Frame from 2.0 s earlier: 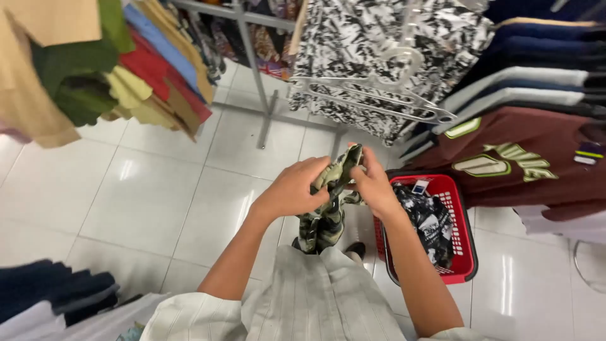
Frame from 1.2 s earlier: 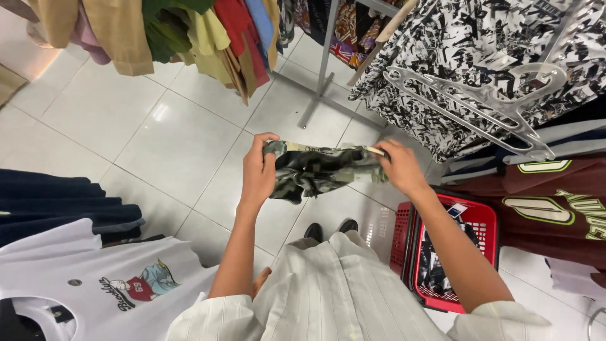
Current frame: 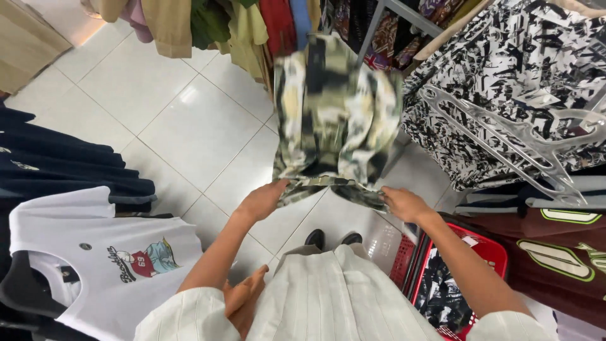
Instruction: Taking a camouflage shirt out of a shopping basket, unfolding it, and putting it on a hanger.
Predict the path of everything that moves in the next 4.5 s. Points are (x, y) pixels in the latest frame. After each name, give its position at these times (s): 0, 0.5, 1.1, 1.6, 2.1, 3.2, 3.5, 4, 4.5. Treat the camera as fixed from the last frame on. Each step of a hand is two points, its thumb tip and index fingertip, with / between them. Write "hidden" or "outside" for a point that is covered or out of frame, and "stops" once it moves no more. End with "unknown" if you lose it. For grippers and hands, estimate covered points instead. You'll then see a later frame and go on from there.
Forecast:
green camouflage shirt: (333, 123) (315, 198) (322, 142) (319, 191) (324, 156) (323, 177) (327, 185) (365, 173) (394, 153)
clear plastic hanger: (519, 140) (519, 140) (519, 140) (519, 140) (519, 140) (519, 140) (519, 140) (519, 140) (501, 124)
left hand: (275, 199)/(286, 185) (285, 154)/(280, 159) (276, 171)/(270, 169) (297, 137)/(290, 137) (279, 192)/(280, 185) (302, 164)/(297, 174) (330, 165)/(322, 161) (361, 149)/(354, 153) (381, 134)/(367, 141)
right hand: (386, 199)/(386, 199) (371, 164)/(377, 173) (392, 159)/(390, 152) (369, 135)/(375, 147) (382, 194)/(386, 197) (379, 161)/(379, 157) (417, 186)/(409, 182) (565, 166)/(570, 155) (520, 160)/(524, 174)

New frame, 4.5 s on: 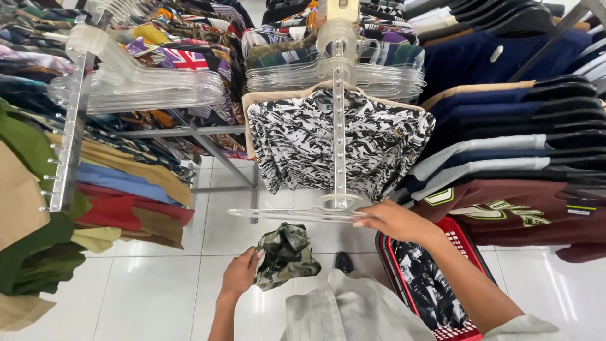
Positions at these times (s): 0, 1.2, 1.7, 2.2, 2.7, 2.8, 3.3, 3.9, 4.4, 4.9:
green camouflage shirt: (285, 256) (218, 336) outside (250, 340) outside outside outside (268, 332) (318, 296) (335, 245)
clear plastic hanger: (317, 213) (259, 338) (269, 334) outside outside outside outside (279, 327) (328, 267) (342, 215)
left hand: (260, 252)/(256, 264) outside/(235, 327) outside/(231, 340) outside/(235, 335) outside outside outside (234, 340)/outside (301, 284)/(290, 279) (314, 238)/(309, 226)
right hand: (355, 225)/(369, 229) outside outside outside (282, 333)/(278, 332) (282, 324)/(279, 327) (281, 313)/(283, 310) (333, 313)/(328, 285) (354, 283)/(367, 284) (365, 237)/(381, 241)

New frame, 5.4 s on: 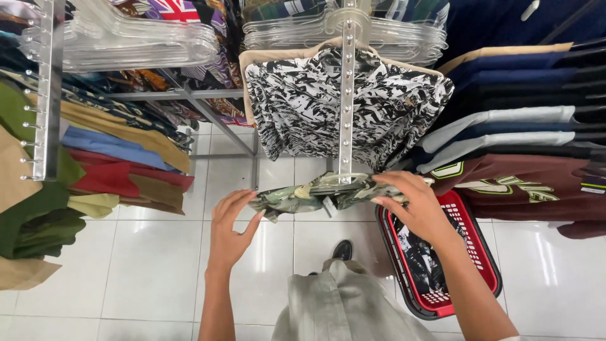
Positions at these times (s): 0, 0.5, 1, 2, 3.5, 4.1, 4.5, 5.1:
green camouflage shirt: (327, 195) (335, 193) (342, 207) (335, 211) (348, 181) (329, 220) (335, 225) (327, 226)
left hand: (262, 213)/(256, 192) (311, 187)/(314, 176) (290, 207)/(300, 194) (254, 217)/(251, 211) (237, 316)/(235, 313) (317, 256)/(316, 244) (317, 274)/(319, 272) (305, 290)/(312, 285)
right hand: (377, 199)/(374, 179) (376, 185)/(368, 175) (392, 197)/(382, 185) (408, 215)/(412, 215) (344, 198)/(353, 199) (331, 283)/(332, 285) (328, 286)/(334, 288) (325, 287)/(321, 291)

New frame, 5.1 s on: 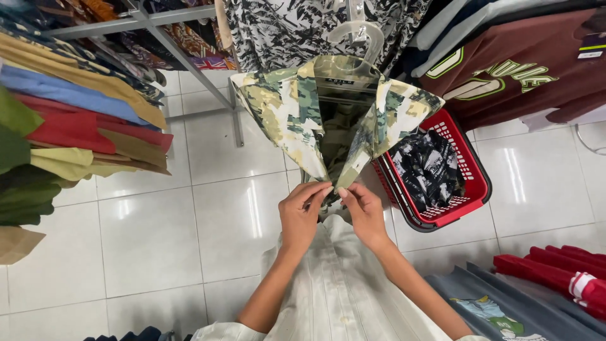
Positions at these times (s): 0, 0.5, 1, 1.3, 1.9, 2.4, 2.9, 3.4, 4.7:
green camouflage shirt: (336, 121) (333, 121) (329, 121) (331, 123) (334, 125) (334, 128) (334, 127) (333, 134) (336, 123)
left hand: (324, 188)/(330, 181) (320, 186)/(325, 179) (317, 187)/(321, 179) (319, 191)/(323, 182) (334, 194)/(328, 185) (331, 195)/(322, 187) (334, 205)/(323, 188) (323, 161)/(320, 148) (338, 179)/(343, 172)
right hand: (342, 187)/(338, 193) (342, 184)/(334, 189) (328, 194)/(327, 192) (329, 196)/(332, 195) (330, 208)/(341, 204) (340, 201)/(337, 205) (350, 182)/(348, 182) (336, 203)/(337, 203) (349, 184)/(347, 183)

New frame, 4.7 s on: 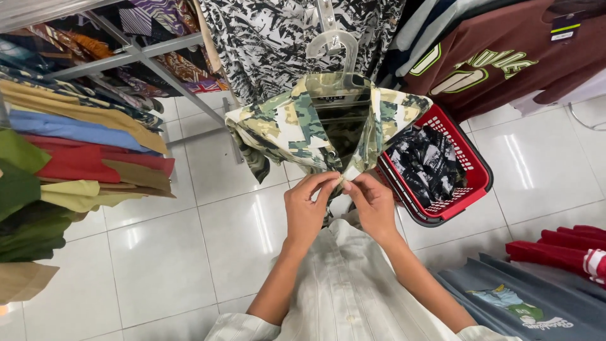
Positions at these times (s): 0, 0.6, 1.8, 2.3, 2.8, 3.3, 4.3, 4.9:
left hand: (334, 180)/(339, 173) (337, 185)/(341, 176) (331, 185)/(323, 166) (333, 180)/(324, 169) (318, 151)/(326, 146) (336, 146)/(336, 144) (342, 158)/(342, 147) (332, 152)/(335, 144)
right hand: (346, 184)/(344, 184) (347, 188)/(347, 185) (342, 190)/(338, 182) (358, 158)/(359, 161) (362, 176)/(365, 181) (341, 163)/(342, 177) (344, 158)/(339, 162) (337, 153)/(333, 155)

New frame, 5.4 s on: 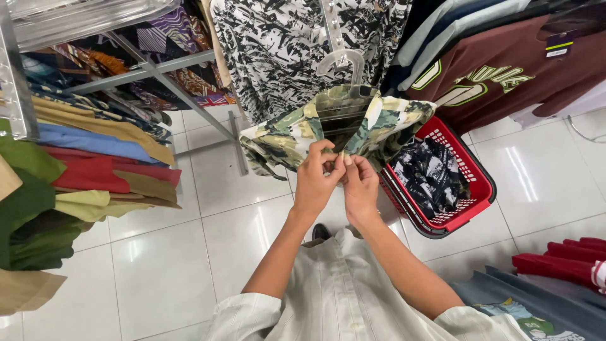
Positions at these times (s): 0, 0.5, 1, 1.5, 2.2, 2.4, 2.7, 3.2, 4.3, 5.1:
green camouflage shirt: (339, 133) (343, 133) (347, 135) (346, 134) (341, 126) (339, 127) (341, 126) (339, 127) (342, 115) (341, 136)
left hand: (341, 158)/(334, 148) (347, 161)/(344, 135) (347, 162)/(334, 148) (336, 160)/(325, 145) (343, 161)/(333, 144) (345, 163)/(343, 142) (347, 158)/(347, 145) (346, 151)/(339, 135) (285, 121)/(285, 110) (257, 163)/(252, 159)
right hand: (346, 157)/(341, 160) (352, 158)/(350, 162) (354, 163)/(353, 168) (353, 164)/(349, 165) (352, 162)/(349, 162) (351, 163)/(347, 164) (350, 163)/(350, 157) (375, 150)/(374, 143) (399, 94)/(389, 84) (415, 117)/(414, 111)

